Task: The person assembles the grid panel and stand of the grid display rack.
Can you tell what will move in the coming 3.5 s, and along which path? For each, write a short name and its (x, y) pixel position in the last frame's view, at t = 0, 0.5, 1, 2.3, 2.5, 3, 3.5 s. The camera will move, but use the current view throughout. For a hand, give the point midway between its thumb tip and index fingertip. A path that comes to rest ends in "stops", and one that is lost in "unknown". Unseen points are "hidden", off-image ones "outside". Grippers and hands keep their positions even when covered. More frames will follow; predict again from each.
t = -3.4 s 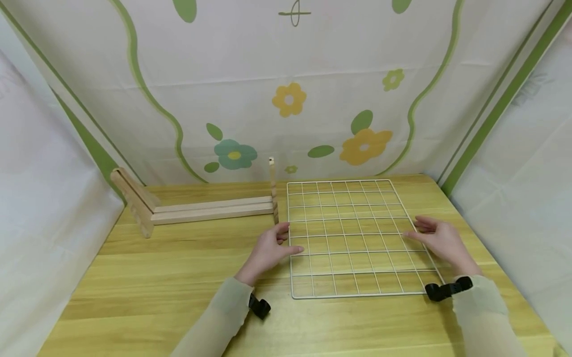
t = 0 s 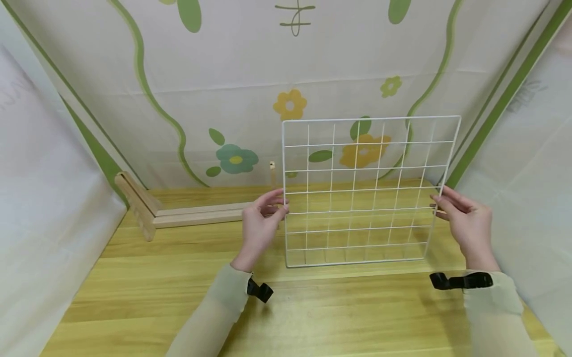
right hand: (441, 192) (441, 191) (458, 196) (383, 198) (377, 197) (366, 194) (366, 192)

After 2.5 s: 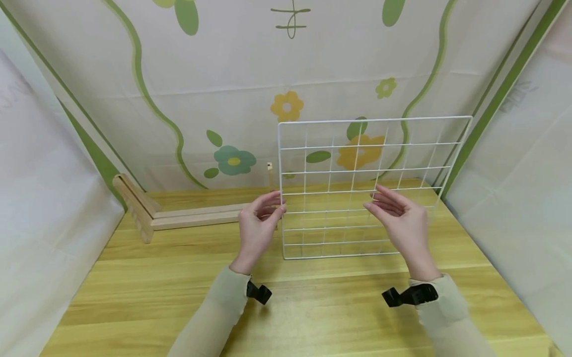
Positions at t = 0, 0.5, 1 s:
right hand: (373, 196) (362, 193) (362, 192)

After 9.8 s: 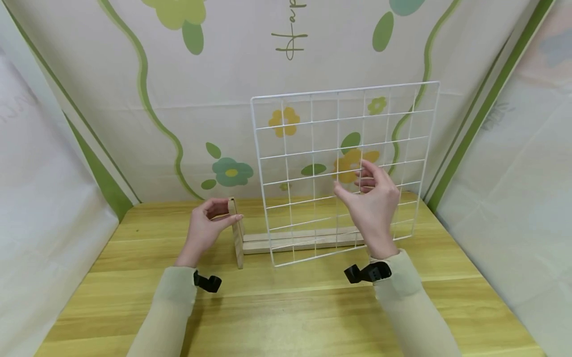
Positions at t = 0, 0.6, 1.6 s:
white wire grid panel: (346, 178) (338, 167) (334, 140)
right hand: (348, 173) (340, 158) (336, 132)

